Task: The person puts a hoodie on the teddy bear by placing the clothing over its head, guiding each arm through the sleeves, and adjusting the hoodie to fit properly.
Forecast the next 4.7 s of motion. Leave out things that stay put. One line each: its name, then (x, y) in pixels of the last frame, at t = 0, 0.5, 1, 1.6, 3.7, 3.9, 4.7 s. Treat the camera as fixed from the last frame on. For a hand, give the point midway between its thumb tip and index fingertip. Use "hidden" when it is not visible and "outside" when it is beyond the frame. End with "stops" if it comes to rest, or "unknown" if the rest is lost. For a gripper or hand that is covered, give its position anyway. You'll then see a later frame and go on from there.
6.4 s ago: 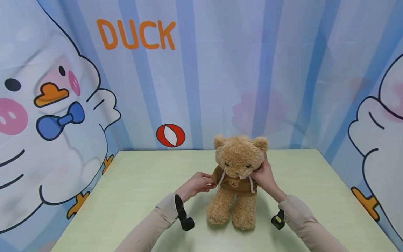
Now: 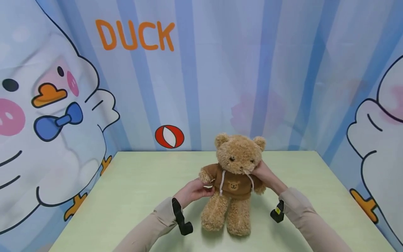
teddy bear in brown hoodie: (234, 183) (240, 177) (238, 180) (232, 182) (229, 186) (228, 186) (226, 183)
left hand: (211, 175) (211, 177) (217, 187) (222, 189) (227, 157) (226, 157) (226, 152)

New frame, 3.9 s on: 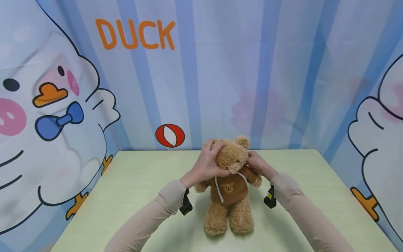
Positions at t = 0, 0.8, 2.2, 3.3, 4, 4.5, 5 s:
teddy bear in brown hoodie: (229, 185) (227, 182) (213, 149) (228, 178) (230, 182) (226, 179) (225, 179)
left hand: (227, 156) (227, 151) (209, 134) (223, 145) (208, 170) (205, 170) (211, 170)
right hand: (237, 158) (230, 180) unknown

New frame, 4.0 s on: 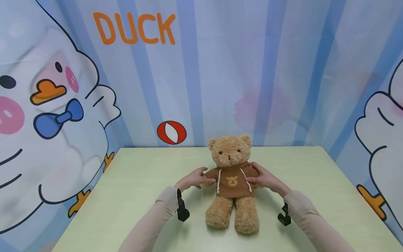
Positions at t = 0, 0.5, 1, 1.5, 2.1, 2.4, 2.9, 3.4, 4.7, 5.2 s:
teddy bear in brown hoodie: (232, 180) (228, 177) (228, 177) (228, 177) (229, 172) (228, 173) (228, 170) (226, 172) (225, 166) (230, 167)
right hand: (240, 168) (239, 164) (238, 168) (238, 166) (237, 165) (236, 166) (236, 165) (234, 166) (232, 166) (236, 165)

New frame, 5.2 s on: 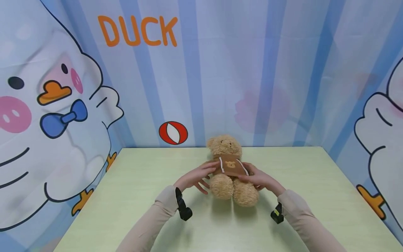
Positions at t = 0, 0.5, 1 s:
left hand: (216, 162) (219, 164) (215, 171)

